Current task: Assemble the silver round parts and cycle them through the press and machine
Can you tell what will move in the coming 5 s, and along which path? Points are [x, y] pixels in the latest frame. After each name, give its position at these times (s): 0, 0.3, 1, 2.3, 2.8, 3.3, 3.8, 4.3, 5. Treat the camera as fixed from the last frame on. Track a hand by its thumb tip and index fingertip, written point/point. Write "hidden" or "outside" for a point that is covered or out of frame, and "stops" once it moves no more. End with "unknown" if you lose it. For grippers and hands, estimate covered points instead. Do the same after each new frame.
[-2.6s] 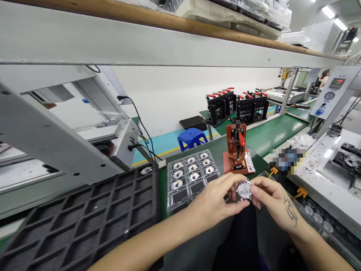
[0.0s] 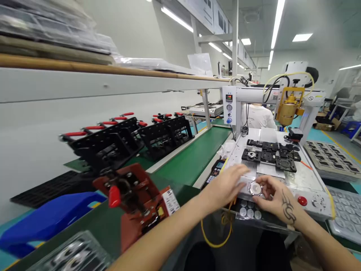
silver round watch case: [255, 188] [291, 173] [252, 152] [258, 150] [258, 150] [258, 150] hidden hidden hidden
silver round watch case: [252, 155] [249, 152] [242, 144] [256, 223] [255, 229] [257, 223] [247, 237] [247, 244] [247, 246]
silver case-back disc: hidden hidden hidden hidden hidden [278, 227] [262, 239] [250, 247] [264, 243]
left hand: [244, 180]/[251, 170] [252, 157]/[252, 151] [243, 148]/[242, 142] [255, 236]/[261, 224] [254, 240]/[258, 227] [259, 235]/[258, 219] [246, 235]/[250, 225] [243, 243]/[249, 230] [242, 242]/[249, 231]
right hand: [253, 196]/[254, 184] [287, 178]/[289, 169] [251, 157]/[253, 153] [269, 217]/[262, 215] [263, 233]/[258, 233] [278, 223]/[278, 225] [264, 233]/[269, 245] [253, 240]/[259, 252] [267, 237]/[270, 249]

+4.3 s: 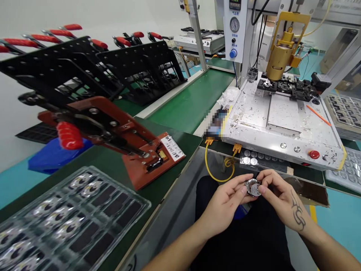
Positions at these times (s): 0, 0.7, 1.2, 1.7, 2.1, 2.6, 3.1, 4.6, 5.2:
silver round watch case: [252, 187] [253, 189] [253, 189] [254, 189] [253, 189] [247, 184] [233, 193] [143, 162] [100, 182]
silver case-back disc: [256, 190] [269, 187] [261, 190] [255, 191] [254, 191] [248, 185] [234, 193] [143, 162] [100, 182]
red-handled press lever: [69, 135] [69, 135] [69, 135] [69, 135] [69, 135] [69, 135] [69, 135] [69, 135] outside
left hand: [250, 187]/[255, 176] [249, 186]/[254, 177] [251, 188]/[255, 178] [253, 190]/[258, 179] [254, 195]/[258, 181] [246, 189]/[243, 172] [238, 191]/[235, 194] [138, 175]/[139, 170] outside
right hand: [260, 185]/[263, 193] [273, 183]/[274, 191] [265, 186]/[268, 195] [259, 187]/[262, 196] [257, 188]/[264, 196] [249, 185]/[251, 186] [238, 201]/[229, 184] [158, 163]/[156, 157] [3, 33]/[53, 80]

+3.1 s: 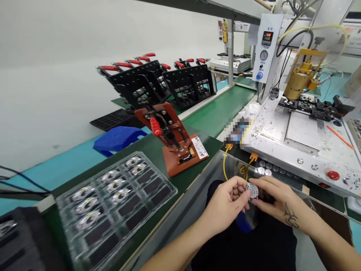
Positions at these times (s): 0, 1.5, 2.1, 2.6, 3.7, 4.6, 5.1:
silver round watch case: [252, 191] [181, 154] [160, 162] hidden hidden hidden hidden
silver round watch case: hidden [167, 162] [6, 215] [101, 198] [208, 186] outside outside
silver case-back disc: [253, 191] [181, 154] [160, 162] hidden hidden hidden hidden
red-handled press lever: [156, 126] [156, 126] [124, 82] [117, 127] [155, 126] stops
left hand: [256, 191]/[252, 195] [175, 164]/[175, 161] [87, 195]/[94, 179] [130, 198]/[133, 180] [212, 189]/[208, 183] outside [21, 234]/[28, 233]
right hand: [254, 202]/[247, 184] [189, 158]/[187, 153] [147, 71]/[150, 93] [150, 151]/[131, 147] [222, 175]/[218, 182] unknown

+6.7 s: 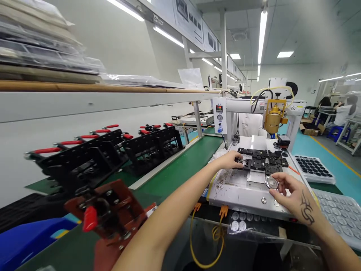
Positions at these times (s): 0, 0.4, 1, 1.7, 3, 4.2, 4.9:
silver round watch case: [241, 161] [241, 152] [216, 168] [242, 234] [239, 244] [227, 261] [227, 265]
silver round watch case: [272, 182] [257, 164] [241, 163] [244, 164] [244, 164] hidden hidden
silver case-back disc: hidden hidden hidden hidden [258, 241] [241, 260] [231, 269]
left hand: [243, 166]/[243, 159] [243, 158]/[242, 153] [218, 174]/[218, 164] [241, 243]/[244, 226] [243, 257]/[240, 238] [221, 259]/[231, 245] [224, 264]/[233, 249]
right hand: [271, 190]/[271, 178] [256, 168]/[258, 163] [239, 163]/[243, 163] [290, 217]/[293, 219] [258, 236]/[257, 237] [241, 253]/[250, 267] [233, 259]/outside

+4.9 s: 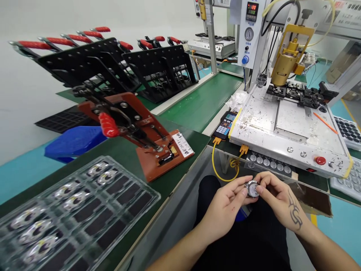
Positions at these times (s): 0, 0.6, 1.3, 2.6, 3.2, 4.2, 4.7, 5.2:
silver round watch case: [252, 188] [252, 188] [249, 180] [192, 149] [172, 147] [154, 168] stops
silver round watch case: [42, 248] [42, 248] [42, 248] [42, 248] [42, 248] [42, 248] [42, 248] [9, 243]
silver case-back disc: [253, 190] [254, 190] [249, 181] [197, 147] [175, 147] hidden hidden hidden
red-handled press lever: [108, 125] [108, 125] [108, 125] [108, 125] [108, 125] [65, 97] [109, 122] [109, 122]
left hand: [252, 188]/[256, 178] [253, 188]/[257, 178] [247, 184]/[245, 169] outside/[24, 60] [159, 163]/[159, 161] unknown
right hand: [258, 186]/[262, 194] [257, 185]/[261, 193] [249, 182]/[250, 183] [197, 155]/[193, 145] [172, 154]/[173, 149] outside/[22, 82] unknown

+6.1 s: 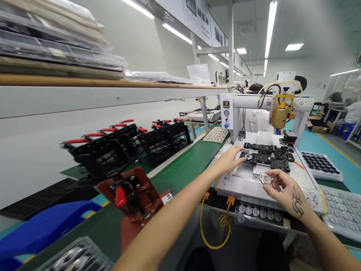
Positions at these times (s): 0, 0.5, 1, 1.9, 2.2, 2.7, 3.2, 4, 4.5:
silver round watch case: [249, 157] [248, 151] [227, 154] [228, 197] [237, 224] [238, 225] [240, 229] [234, 244] [234, 245]
silver round watch case: [266, 179] [273, 159] [247, 156] [250, 156] [250, 156] [250, 156] [250, 156] hidden hidden
silver case-back disc: hidden hidden hidden hidden hidden hidden [262, 225] [255, 245] [238, 249]
left hand: [244, 160]/[246, 152] [248, 158]/[248, 153] [229, 161]/[229, 152] [230, 204]/[230, 193] [238, 232]/[241, 217] [238, 237]/[239, 226] [245, 241]/[242, 225] [228, 243]/[237, 231] [228, 245]/[237, 232]
right hand: [264, 185]/[265, 175] [270, 165]/[271, 160] [245, 158]/[250, 158] [313, 185]/[316, 187] [297, 210]/[299, 210] [244, 224]/[239, 225] [262, 223]/[260, 223] [255, 237]/[261, 250] [240, 242]/[245, 252]

